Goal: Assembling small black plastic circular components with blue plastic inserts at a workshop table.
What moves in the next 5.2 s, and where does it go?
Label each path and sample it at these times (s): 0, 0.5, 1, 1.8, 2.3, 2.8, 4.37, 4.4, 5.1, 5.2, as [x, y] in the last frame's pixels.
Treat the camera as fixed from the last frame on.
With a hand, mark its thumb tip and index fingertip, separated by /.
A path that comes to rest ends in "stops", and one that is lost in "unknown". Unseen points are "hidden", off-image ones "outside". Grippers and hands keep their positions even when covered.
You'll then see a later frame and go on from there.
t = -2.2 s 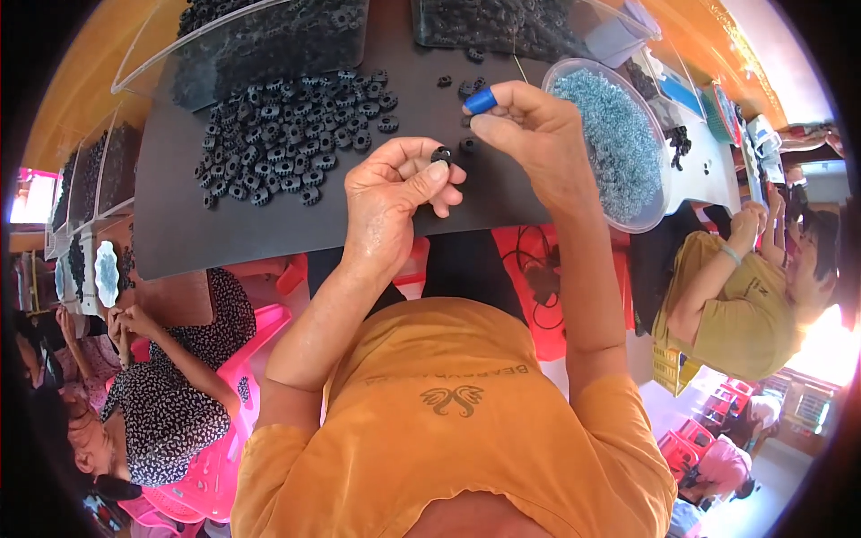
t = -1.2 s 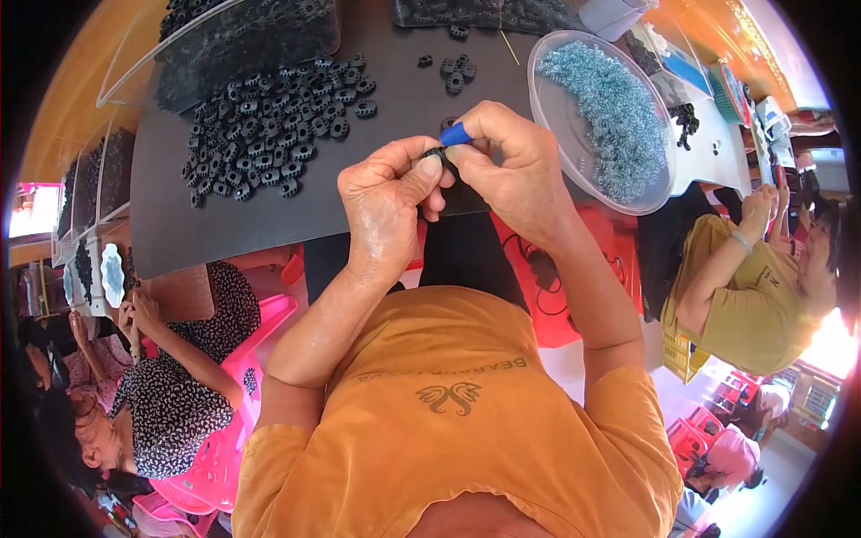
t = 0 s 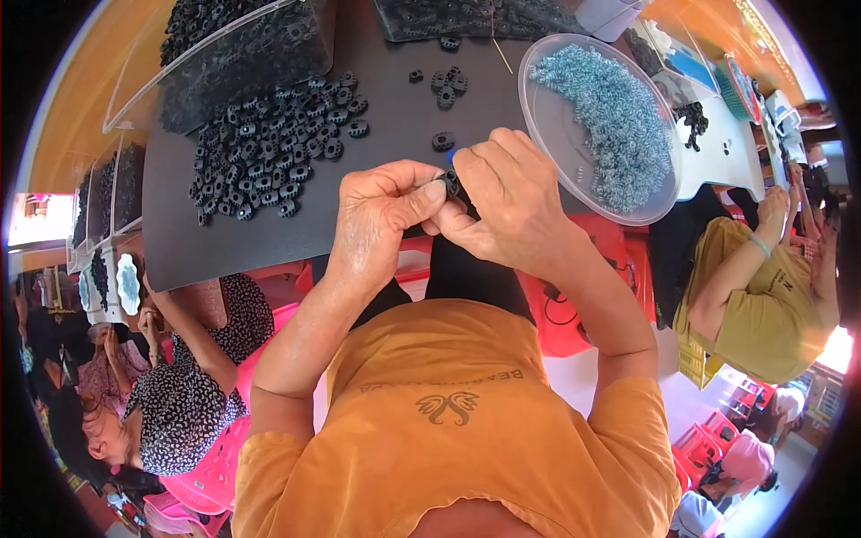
black oval plastic part: [445, 100] [445, 100] [445, 100] [448, 108] [443, 148] [441, 178] [412, 177] [415, 174] [394, 164] [391, 162]
left hand: [439, 182]/[449, 183] [450, 183]/[451, 187] outside [431, 119]/[439, 102] [437, 147]/[444, 146] [435, 184]/[436, 167] [414, 179]/[418, 165] [413, 175]/[417, 163] [400, 170]/[408, 154] [396, 167]/[401, 151]
right hand: [460, 193]/[464, 166] [453, 200]/[469, 177] [488, 204]/[498, 181] [488, 200]/[493, 183] [458, 161]/[464, 146] [604, 175]/[612, 168] [438, 194]/[433, 172] [443, 182]/[438, 169] [427, 186]/[415, 166] [423, 176]/[412, 158]

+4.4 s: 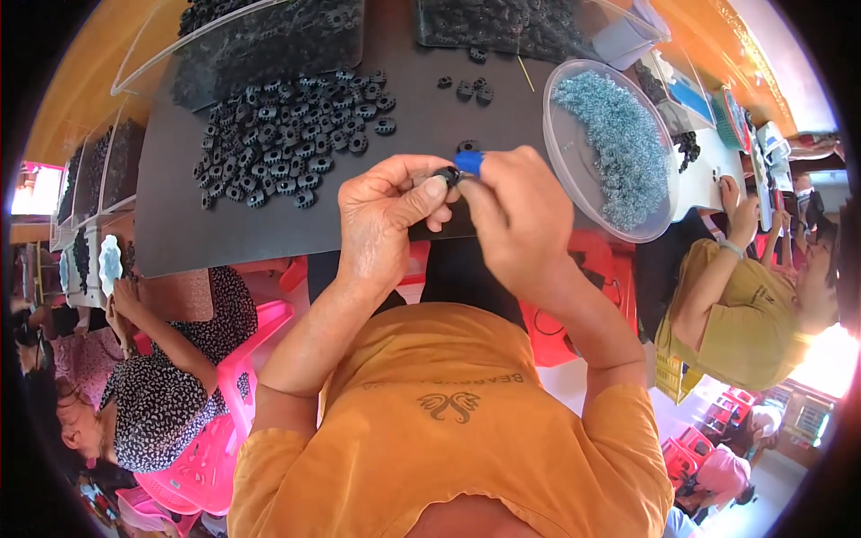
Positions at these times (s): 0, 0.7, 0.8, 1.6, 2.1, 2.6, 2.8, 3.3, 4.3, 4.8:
black oval plastic part: [447, 176] [428, 163] [425, 161] [411, 163] [417, 167] [430, 177] [435, 178] [438, 189] [443, 192] [438, 184]
small black plastic piece: [444, 82] [444, 82] [444, 82] hidden hidden [444, 170] [450, 172] [449, 185] hidden hidden
left hand: [442, 177]/[445, 166] [431, 170]/[438, 155] [428, 167]/[433, 152] [412, 167]/[420, 152] [419, 174]/[424, 157] [436, 182]/[437, 166] [439, 185]/[438, 165] [443, 191]/[445, 178] [446, 195]/[447, 188] [438, 189]/[444, 181]
right hand: [473, 187]/[473, 173] [457, 189]/[453, 168] [454, 179]/[448, 160] [457, 87]/[451, 80] [455, 131]/[468, 122] [461, 168]/[454, 156] [471, 170]/[471, 167] [468, 183]/[476, 179] [468, 189]/[471, 187] [463, 190]/[469, 178]

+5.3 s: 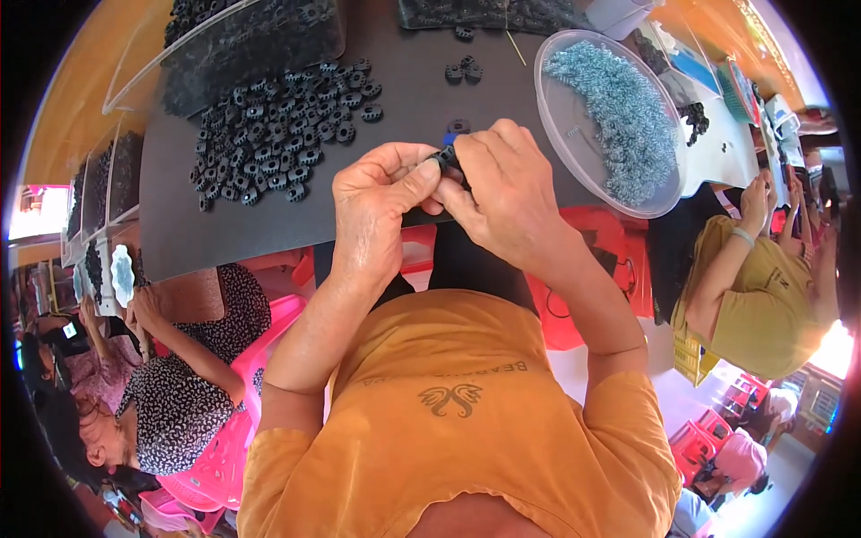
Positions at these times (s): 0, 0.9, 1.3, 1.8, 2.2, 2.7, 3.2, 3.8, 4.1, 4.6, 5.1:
black oval plastic part: [444, 159] [454, 119] hidden hidden hidden hidden hidden hidden hidden hidden hidden
black oval plastic part: [464, 34] [464, 34] [464, 34] [448, 52] [434, 68] [437, 83] [488, 169] [494, 170] [506, 165] [484, 190] [485, 185]
left hand: [433, 160]/[441, 156] [445, 119]/[445, 114] unknown
right hand: [447, 186]/[461, 160] [461, 179]/[487, 149] [491, 205]/[504, 190] [503, 200]/[507, 184] [497, 189]/[499, 172] [505, 194]/[508, 175] [599, 141]/[595, 133] [582, 128]/[588, 123] [544, 167]/[549, 158] [509, 189]/[514, 179] [505, 175]/[507, 173]

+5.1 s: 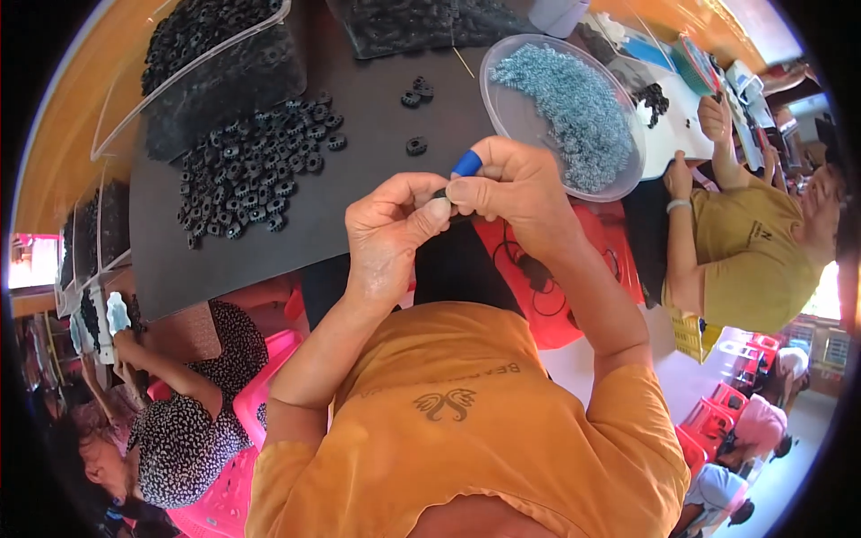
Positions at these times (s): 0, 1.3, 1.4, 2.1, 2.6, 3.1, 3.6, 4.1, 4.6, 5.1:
black oval plastic part: [440, 196] [386, 178] [388, 179] [418, 193] [416, 196] [422, 209] [419, 206] [421, 189] [536, 151] [490, 160]
small black plastic piece: [418, 83] hidden hidden [428, 185] [424, 192] hidden hidden hidden hidden hidden
left hand: [446, 204]/[449, 187] [379, 183]/[385, 171] [382, 184]/[387, 172] [419, 196]/[418, 181] [421, 203]/[417, 192] [424, 219]/[422, 210] [425, 220]/[419, 208] [424, 194]/[422, 185] [531, 157]/[538, 152] [493, 165]/[491, 151]
right hand: [456, 184]/[458, 182] [416, 125]/[425, 112] [418, 135]/[425, 122] [442, 185]/[444, 174] [443, 190]/[442, 179] [442, 205]/[449, 195] [439, 203]/[450, 196] [454, 180]/[448, 163] [563, 126]/[516, 165] [525, 127]/[475, 188]

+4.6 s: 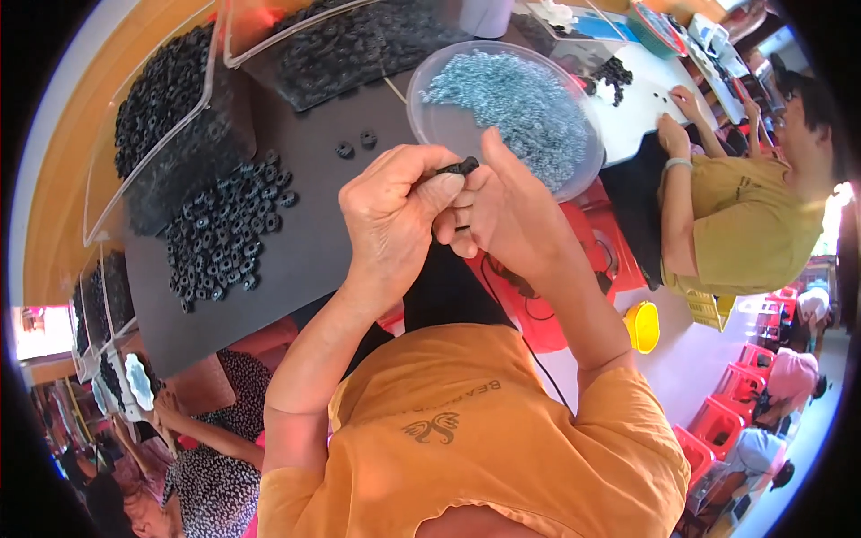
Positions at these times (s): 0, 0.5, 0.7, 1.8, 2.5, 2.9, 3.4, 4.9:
black oval plastic part: [460, 168] [421, 187] [391, 204] hidden hidden hidden hidden hidden
left hand: [456, 176]/[462, 169] [425, 192]/[419, 179] [398, 213]/[389, 204] [273, 39]/[272, 20] [367, 153]/[369, 125] [395, 174]/[372, 159] [385, 176]/[370, 176] [326, 203]/[290, 169]
right hand: [489, 133]/[449, 186] [447, 146]/[412, 218] [408, 166]/[377, 224] [379, 231]/[361, 260] [414, 221]/[399, 234] stops

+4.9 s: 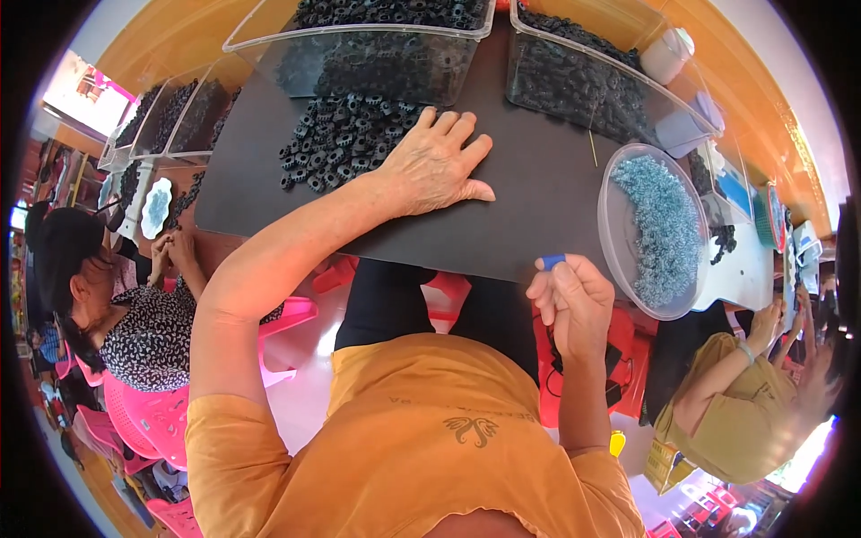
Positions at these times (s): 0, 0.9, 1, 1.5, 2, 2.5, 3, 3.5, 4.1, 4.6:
left hand: [491, 192]/[480, 142] [487, 164]/[474, 148] [474, 144]/[460, 126] [384, 108]/[375, 102] [503, 166]/[510, 161] [385, 119]/[395, 99] [452, 177]/[466, 166] [370, 136]/[378, 103] [369, 230]/[330, 180] [406, 223]/[382, 181]

